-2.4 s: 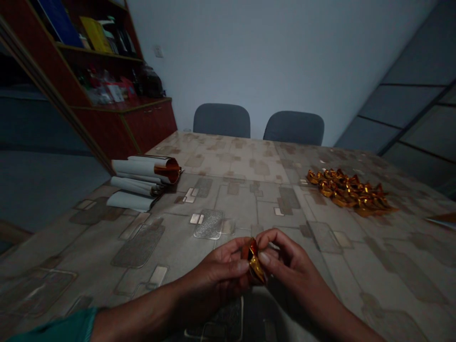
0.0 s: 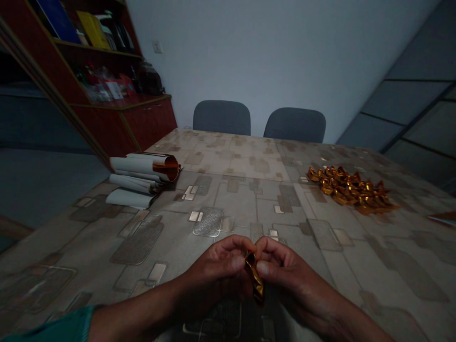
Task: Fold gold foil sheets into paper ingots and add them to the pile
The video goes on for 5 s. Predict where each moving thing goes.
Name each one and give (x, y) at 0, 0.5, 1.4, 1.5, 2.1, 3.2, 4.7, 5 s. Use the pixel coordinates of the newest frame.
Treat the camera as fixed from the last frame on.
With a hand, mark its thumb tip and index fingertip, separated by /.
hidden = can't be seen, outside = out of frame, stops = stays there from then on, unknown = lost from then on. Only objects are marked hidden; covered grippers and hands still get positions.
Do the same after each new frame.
gold foil paper ingot: (254, 276) (252, 283) (246, 281) (246, 281) (252, 267) (252, 270) (253, 252) (253, 258)
left hand: (244, 262)/(253, 254) (248, 248)/(244, 262) (247, 249)/(239, 267) (247, 248)/(240, 266) (247, 253)/(253, 251) (252, 261)/(250, 248) (248, 252)/(246, 237) (249, 250)/(250, 240)
right hand: (259, 269)/(258, 266) (256, 274)/(256, 270) (252, 278)/(255, 272) (252, 279)/(255, 273) (259, 262)/(258, 259) (260, 263)/(260, 261) (259, 246)/(258, 241) (259, 248)/(257, 243)

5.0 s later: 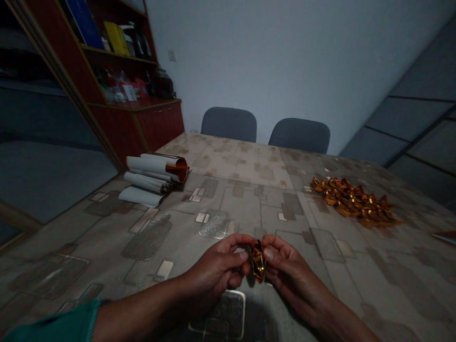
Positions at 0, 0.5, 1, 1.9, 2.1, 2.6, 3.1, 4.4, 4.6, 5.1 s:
left hand: (254, 253)/(254, 244) (256, 249)/(262, 253) (258, 258)/(269, 262) (257, 267)/(255, 267) (257, 266)/(257, 266) (259, 267)/(257, 268) (259, 267)/(260, 270) (252, 251)/(261, 251) (252, 251)/(261, 255) (254, 254)/(256, 259)
right hand: (264, 251)/(262, 247) (265, 250)/(262, 248) (261, 258)/(263, 257) (254, 257)/(264, 261) (258, 254)/(262, 262) (257, 256)/(262, 262) (257, 253)/(262, 263) (267, 254)/(261, 258) (265, 258)/(262, 261) (264, 260)/(263, 261)

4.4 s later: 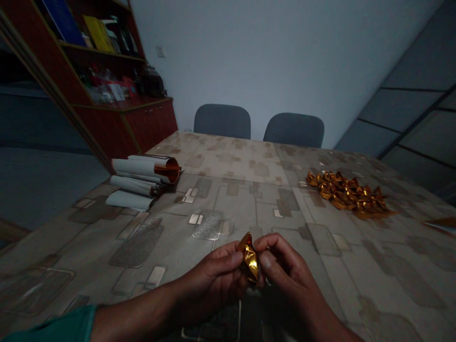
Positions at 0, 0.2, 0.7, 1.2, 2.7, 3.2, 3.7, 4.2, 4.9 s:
gold foil paper ingot: (250, 257) (249, 259) (250, 264) (248, 270) (254, 270) (256, 265) (253, 264) (253, 268) (248, 271)
left hand: (246, 252)/(256, 250) (247, 252)/(256, 255) (248, 255)/(251, 259) (251, 267)/(255, 265) (255, 265)/(256, 265) (253, 260)/(250, 250) (251, 255)/(246, 241) (254, 262)/(253, 246) (251, 264)/(247, 251)
right hand: (261, 254)/(256, 259) (259, 259)/(257, 261) (258, 262)/(258, 262) (258, 261)/(257, 266) (257, 258)/(253, 250) (258, 251)/(257, 252) (258, 255)/(260, 259) (259, 263)/(261, 260) (254, 270)/(258, 264)

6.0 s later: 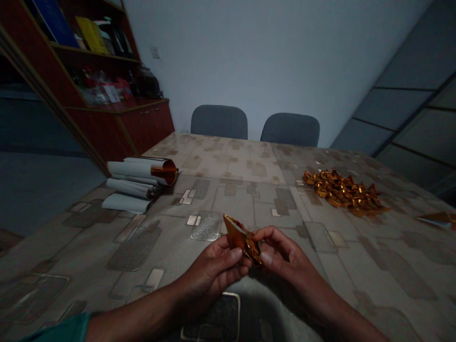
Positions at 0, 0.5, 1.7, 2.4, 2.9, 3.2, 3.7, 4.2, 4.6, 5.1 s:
gold foil paper ingot: (244, 243) (243, 247) (245, 246) (244, 253) stops
left hand: (246, 250)/(249, 240) (243, 248)/(234, 248) (240, 244)/(247, 240) (247, 257)/(256, 243) (248, 257)/(259, 245) (249, 257)/(261, 247) (244, 249)/(257, 246) (247, 252)/(262, 249) (240, 244)/(251, 233) (241, 242)/(241, 242)
right hand: (262, 255)/(254, 244) (250, 290)/(246, 248) (271, 255)/(254, 243) (255, 255)/(255, 269) (258, 257)/(264, 271) (259, 258)/(263, 271) (251, 261)/(251, 268) (250, 264)/(256, 274) (255, 265)/(258, 255) (251, 264)/(253, 266)

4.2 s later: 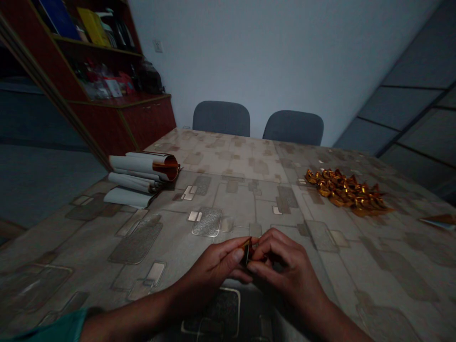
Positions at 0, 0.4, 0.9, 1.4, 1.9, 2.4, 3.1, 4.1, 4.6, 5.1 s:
gold foil paper ingot: (249, 251) (248, 248) (249, 249) (248, 249) (249, 253) (253, 262) (253, 265) (245, 242) (265, 248) (253, 266)
left hand: (248, 249)/(263, 247) (242, 241)/(252, 231) (242, 239)/(242, 239) (246, 253)/(251, 251) (249, 254)/(260, 252) (253, 266)/(267, 267) (251, 269)/(265, 268) (242, 248)/(245, 246) (247, 264)/(254, 256) (253, 259)/(260, 281)
right hand: (251, 261)/(257, 271) (257, 262)/(259, 253) (252, 261)/(254, 263) (252, 262)/(254, 268) (247, 276)/(249, 260) (258, 260)/(260, 251) (257, 262)/(254, 253) (266, 260)/(250, 242) (265, 262)/(257, 244) (264, 278)/(257, 247)

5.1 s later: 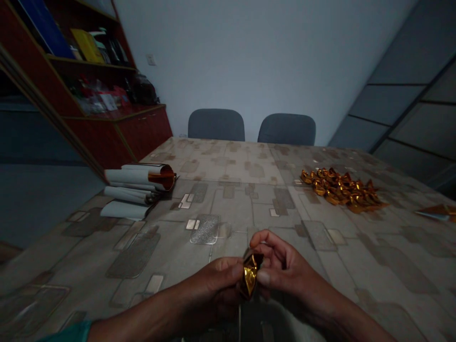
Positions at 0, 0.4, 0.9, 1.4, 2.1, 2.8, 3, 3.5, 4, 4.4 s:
gold foil paper ingot: (250, 271) (248, 280) (249, 277) (253, 274) (249, 274) (245, 277) (247, 279) (250, 273) (252, 276) (250, 278)
left hand: (250, 264)/(259, 285) (245, 267)/(256, 297) (246, 264)/(256, 292) (246, 267)/(251, 276) (246, 272)/(241, 268) (250, 273)/(236, 272) (252, 274)/(238, 273) (246, 267)/(241, 267) (247, 262)/(242, 268) (250, 275)/(240, 272)
right hand: (260, 282)/(254, 251) (261, 270)/(258, 260) (256, 274)/(253, 260) (259, 266)/(253, 255) (254, 266)/(248, 256) (251, 265)/(246, 256) (251, 265)/(245, 256) (253, 260)/(248, 248) (253, 262)/(247, 252) (250, 265)/(244, 256)

